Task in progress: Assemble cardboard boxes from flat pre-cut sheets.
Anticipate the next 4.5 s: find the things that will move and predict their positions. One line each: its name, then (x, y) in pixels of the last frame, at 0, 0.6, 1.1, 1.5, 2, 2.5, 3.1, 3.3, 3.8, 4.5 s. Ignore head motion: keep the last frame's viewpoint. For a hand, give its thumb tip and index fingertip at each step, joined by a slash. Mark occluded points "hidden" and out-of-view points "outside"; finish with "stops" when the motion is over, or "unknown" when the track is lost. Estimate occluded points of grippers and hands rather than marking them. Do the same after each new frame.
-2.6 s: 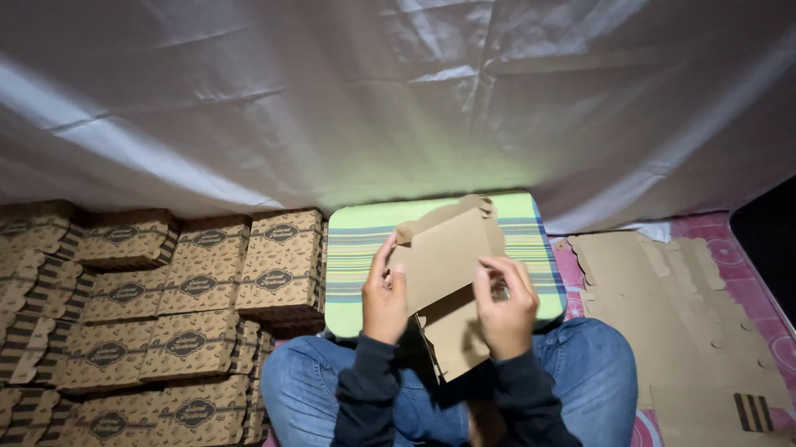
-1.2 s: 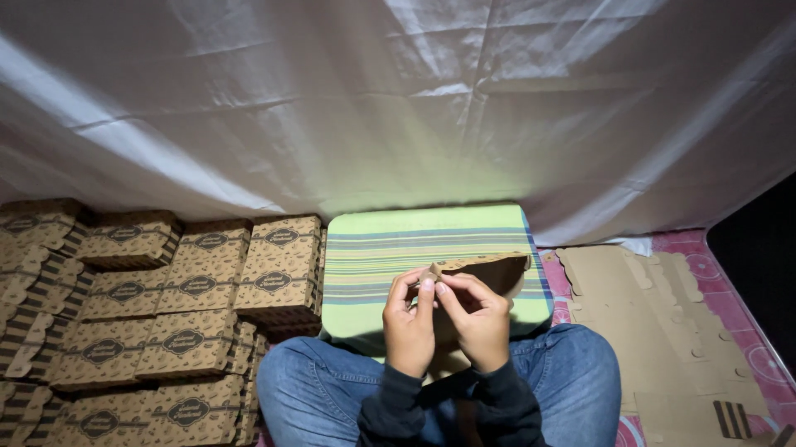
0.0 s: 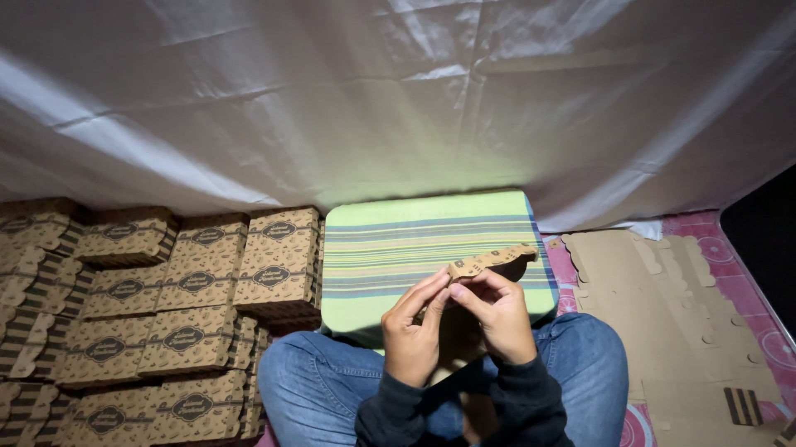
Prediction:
printed brown cardboard box: (473, 298) (473, 300) (439, 311) (460, 319) (456, 312) (456, 311) (460, 305) (455, 298) (463, 300) (435, 242)
left hand: (450, 295)/(450, 278) (413, 285)/(407, 269) (369, 281)/(362, 267) (426, 284)/(427, 273) (454, 290)/(450, 281) (448, 291)/(437, 275) (447, 289)/(450, 276) (445, 288)/(456, 279) (415, 306)/(411, 296) (386, 215)/(389, 196)
right hand: (457, 294)/(458, 285) (437, 298)/(430, 280) (502, 282)/(508, 268) (479, 286)/(480, 276) (465, 287)/(467, 278) (461, 294)/(462, 279) (458, 297)/(463, 277) (459, 298)/(457, 276) (512, 264)/(518, 254) (489, 202)/(480, 181)

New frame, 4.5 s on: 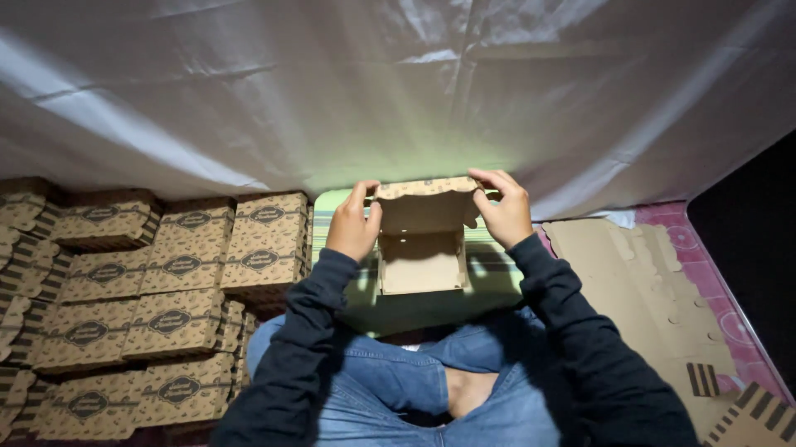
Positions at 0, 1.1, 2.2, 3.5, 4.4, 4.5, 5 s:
printed brown cardboard box: (424, 233) (421, 257) stops
left hand: (375, 206)/(378, 186) (384, 291)/(384, 266) (375, 258)/(375, 242) (380, 295)/(380, 274) (389, 283)/(379, 274) stops
right hand: (478, 193)/(470, 172) (468, 288)/(457, 264) (467, 255)/(462, 233) (465, 294)/(453, 263) (461, 295)/(451, 267) (461, 296)/(451, 267) (453, 294)/(453, 263)

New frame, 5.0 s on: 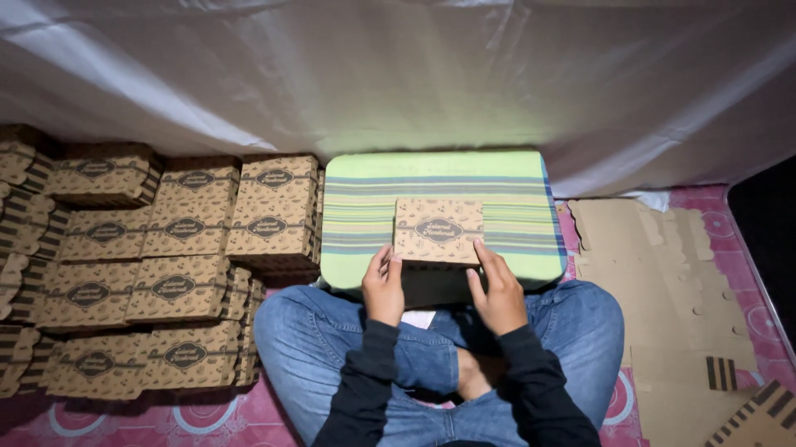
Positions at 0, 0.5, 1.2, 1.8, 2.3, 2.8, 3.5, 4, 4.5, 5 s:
printed brown cardboard box: (439, 231) (437, 230) (435, 231) (433, 233) (432, 233) (434, 232) (422, 236) (368, 256) (227, 231) (153, 185)
left hand: (398, 259)/(387, 244) (397, 261)/(383, 251) (398, 252)/(391, 253) (397, 258)/(396, 249) (391, 254)/(390, 248) (392, 260)/(392, 248) (397, 262)/(384, 250) (373, 288)/(331, 279) (238, 262)/(202, 275) (148, 191)/(130, 214)
right hand: (470, 272)/(473, 239) (474, 269)/(475, 239) (470, 271)/(470, 243) (472, 271)/(470, 242) (472, 270)/(471, 242) (465, 274)/(475, 238) (469, 262)/(472, 243) (418, 288)/(424, 268) (430, 322)/(426, 310) (457, 332)/(458, 326)

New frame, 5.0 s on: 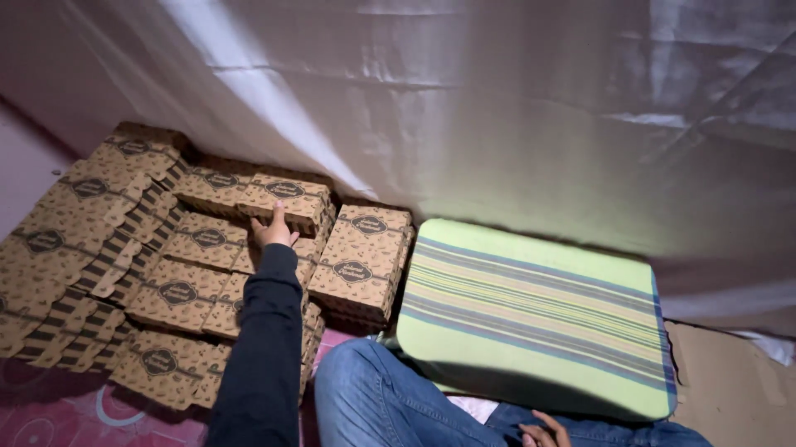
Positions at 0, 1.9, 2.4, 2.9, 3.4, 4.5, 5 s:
printed brown cardboard box: (285, 199) (302, 202) (301, 198) (290, 197) stops
flat pre-cut cardboard sheet: (728, 391) (728, 391) (728, 391) (728, 391) (728, 391) outside outside
left hand: (277, 202)/(251, 217) (332, 220)/(260, 193) (335, 220)/(270, 191) (314, 215)/(257, 201) (456, 292)/(443, 264) (514, 324)/(500, 284) (515, 322)/(499, 282)

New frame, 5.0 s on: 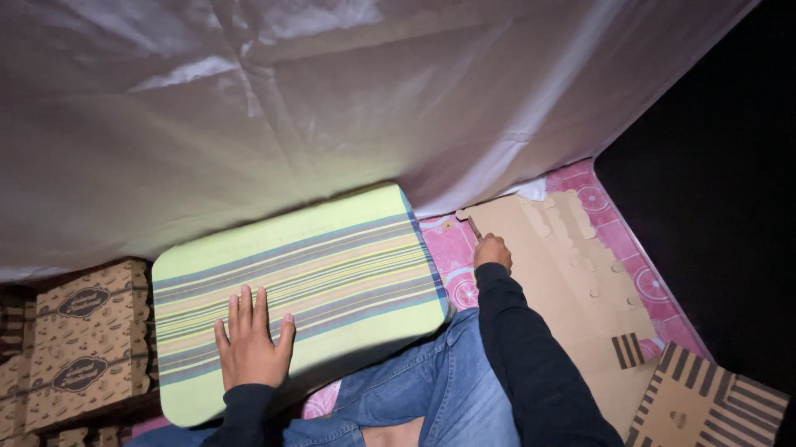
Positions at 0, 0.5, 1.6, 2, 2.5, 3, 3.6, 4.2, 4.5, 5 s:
flat pre-cut cardboard sheet: (540, 279) (539, 251) (280, 352) (279, 334) (251, 343) (247, 328) (254, 326) (252, 331) (254, 331) (262, 346)
left hand: (290, 321)/(256, 291) (287, 325)/(255, 299) (226, 372)/(204, 349) (216, 375)/(178, 351) (300, 349)/(271, 319) (353, 338)/(335, 291) (351, 341)/(339, 298) (350, 343)/(342, 302) (346, 336)/(333, 296) (293, 332)/(257, 306)
right hand: (485, 238)/(487, 244) (542, 266)/(548, 257) (309, 399)/(308, 368) (416, 330)/(436, 306) (389, 329)/(389, 300) (363, 372)/(360, 336) (356, 289)/(357, 251) (342, 281)/(349, 244) (376, 362)/(385, 316) (380, 355)/(401, 318)

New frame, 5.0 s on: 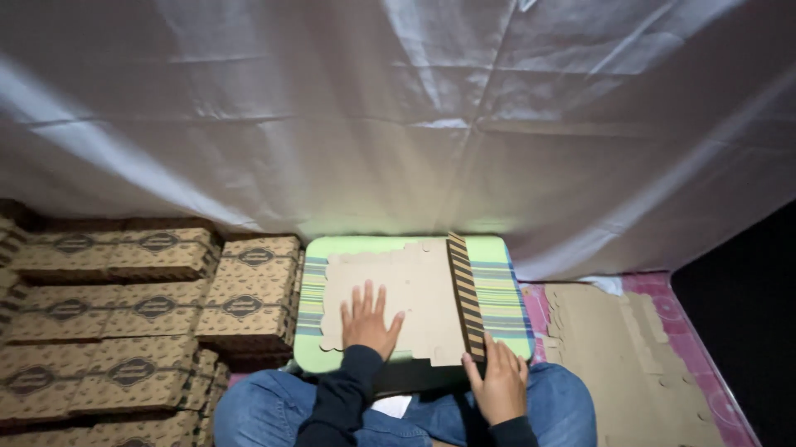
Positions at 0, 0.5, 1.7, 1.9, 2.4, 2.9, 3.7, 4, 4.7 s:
flat pre-cut cardboard sheet: (404, 302) (412, 299) (378, 296) (378, 298) (379, 297) (377, 296) (387, 299) (404, 305) (422, 303)
left hand: (401, 315)/(379, 286) (386, 318)/(360, 285) (395, 302)/(384, 271) (397, 303)/(388, 276) (396, 301)/(387, 274) (387, 301)/(383, 272) (368, 302)/(337, 286) (421, 301)/(428, 281) (319, 322)/(328, 309)
right hand: (465, 359)/(489, 335) (485, 333)/(488, 330) (409, 337)/(421, 303) (404, 294)/(413, 267) (394, 262)/(409, 239) (406, 360)/(421, 321) (417, 403)/(419, 371) (425, 395)/(421, 375) (381, 327)/(382, 318)

